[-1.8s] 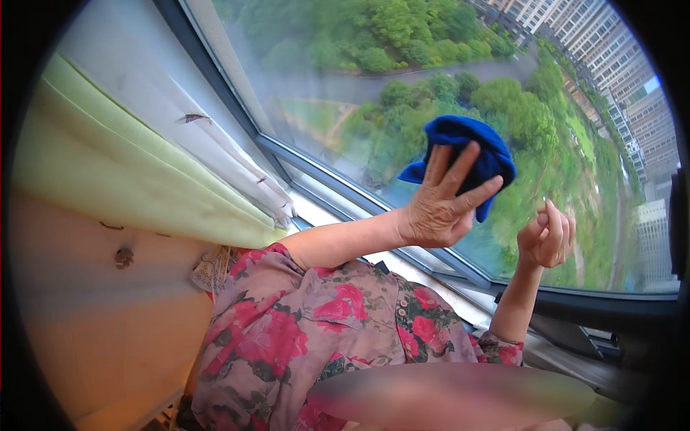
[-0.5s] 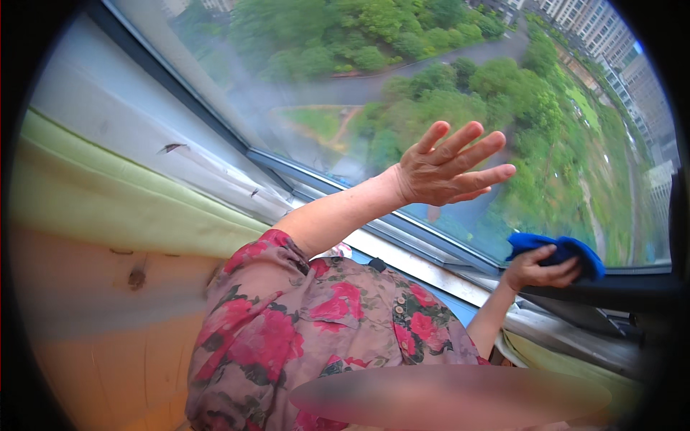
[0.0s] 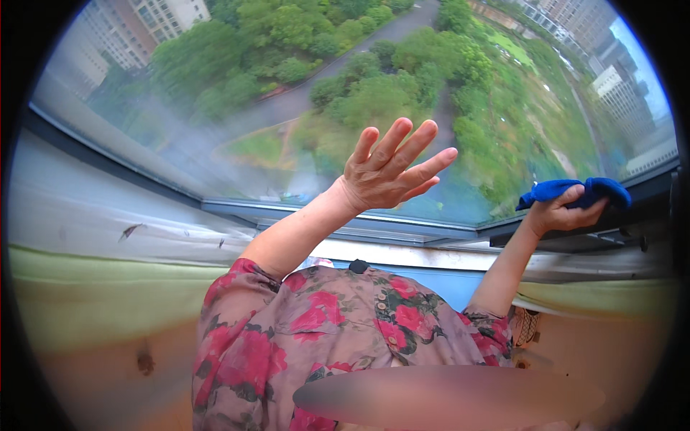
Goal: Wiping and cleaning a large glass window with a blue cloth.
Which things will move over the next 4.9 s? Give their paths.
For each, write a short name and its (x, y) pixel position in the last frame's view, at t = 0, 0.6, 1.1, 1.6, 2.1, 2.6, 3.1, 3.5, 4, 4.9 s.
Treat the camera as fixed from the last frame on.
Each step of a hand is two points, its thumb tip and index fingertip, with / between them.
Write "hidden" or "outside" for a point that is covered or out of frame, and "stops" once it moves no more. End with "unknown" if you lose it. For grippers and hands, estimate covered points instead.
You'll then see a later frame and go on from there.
blue cleaning cloth: (577, 194) (565, 183) (527, 181) (559, 207) (500, 215) (578, 204) (605, 203) (541, 225) (476, 227) (465, 223)
left hand: (434, 177)/(454, 152) (498, 190)/(526, 167) unknown
right hand: (575, 184)/(602, 193) (569, 172)/(595, 189) (497, 177)/(536, 186) (560, 197)/(578, 202) (521, 212)/(520, 217) (591, 198)/(593, 201) (623, 201)/(636, 202) (537, 216)/(550, 221) (495, 221)/(490, 220) (484, 220)/(480, 215)

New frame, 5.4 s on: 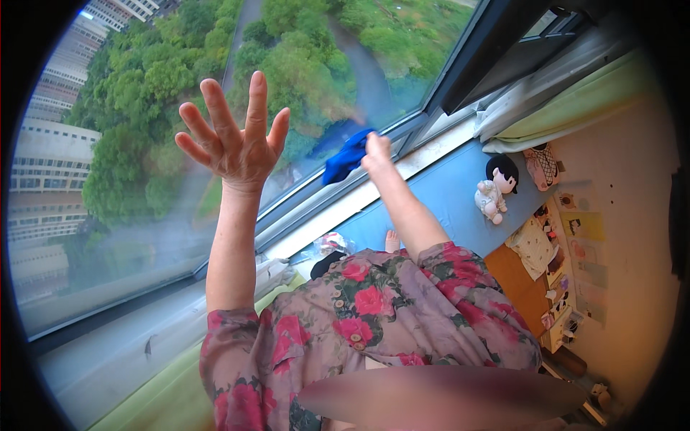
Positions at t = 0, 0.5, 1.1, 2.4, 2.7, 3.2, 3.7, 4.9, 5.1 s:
blue cleaning cloth: (349, 156) (359, 154) (394, 131) (284, 88) (344, 140) (323, 185) (259, 232) (247, 233) (243, 236)
right hand: (369, 130)/(363, 129) (349, 157)/(356, 151) (393, 128)/(399, 127) (296, 85)/(275, 31) (204, 114)/(167, 121) (216, 148)/(192, 163) (210, 144)/(188, 166) (207, 141)/(192, 148) (208, 142)/(192, 150)

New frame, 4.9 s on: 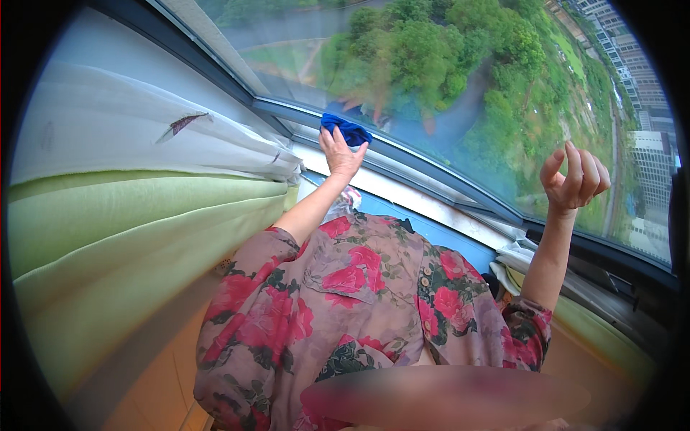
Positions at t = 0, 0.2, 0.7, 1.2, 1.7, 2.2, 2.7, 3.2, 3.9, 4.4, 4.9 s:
blue cleaning cloth: (345, 130) (334, 126) (257, 113) (328, 134) (370, 148) (282, 115) (250, 96) (333, 41) (557, 126) (597, 189) (497, 155)
left hand: (360, 141)/(333, 124) (343, 132)/(321, 120) (256, 101)/(253, 102) (319, 123)/(318, 122) (360, 132)/(365, 133) (273, 103)/(273, 102) (247, 84)/(246, 87) (349, 45)/(334, 32) (550, 159)/(558, 145) (547, 144)/(564, 141) (541, 125)/(562, 124)
right hand: (563, 146)/(567, 141) (563, 147)/(566, 141) (561, 151)/(563, 148) (564, 152)/(566, 148) (557, 136)/(556, 131) (563, 145)/(564, 141) (564, 151)/(567, 148) (568, 148)/(570, 144) (507, 137)/(571, 143) (591, 192)/(611, 195) (493, 166)/(518, 158)

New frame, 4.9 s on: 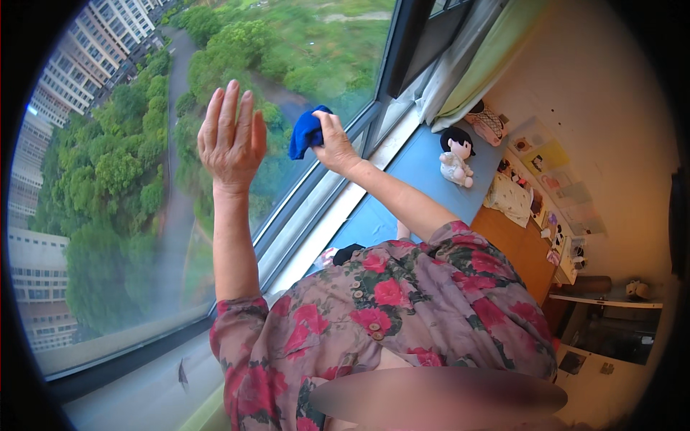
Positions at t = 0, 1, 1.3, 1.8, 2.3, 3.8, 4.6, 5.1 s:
blue cleaning cloth: (308, 131) (294, 95) (320, 90) (373, 76) outside outside outside outside
light green curtain: (493, 62) (493, 62) (493, 62) (493, 62) (493, 62) outside outside hidden
left hand: (254, 111)/(252, 91) (313, 32)/outside (270, 48)/(269, 15) (255, 61)/(251, 30) (291, 54)/(273, 26) outside outside outside
right hand: (319, 138)/(318, 110) (291, 107)/(289, 83) (321, 107)/(326, 75) (377, 91)/(387, 60) (365, 25)/outside outside outside outside

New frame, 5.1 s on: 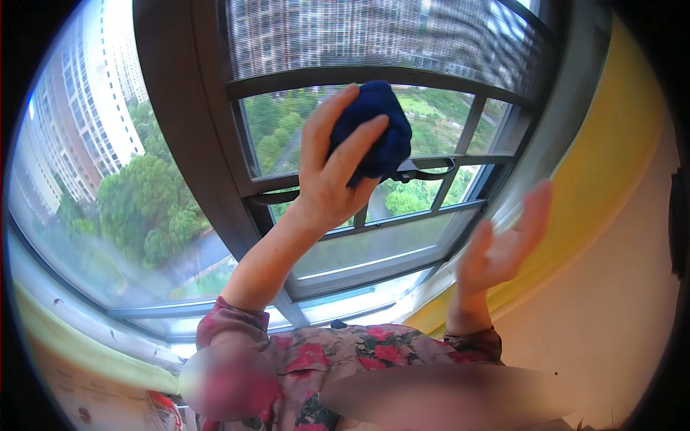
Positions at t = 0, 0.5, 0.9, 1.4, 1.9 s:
blue cleaning cloth: (372, 131) (320, 88) (320, 37) (225, 51) outside
left hand: (376, 148)/(378, 115) (282, 143)/(266, 77) (267, 119)/(245, 81) (285, 119)/(247, 82) (284, 121)/(245, 76)
right hand: (474, 204)/(520, 176) (320, 115)/(307, 65) (351, 52)/(329, 18) (265, 61)/(216, 23) outside

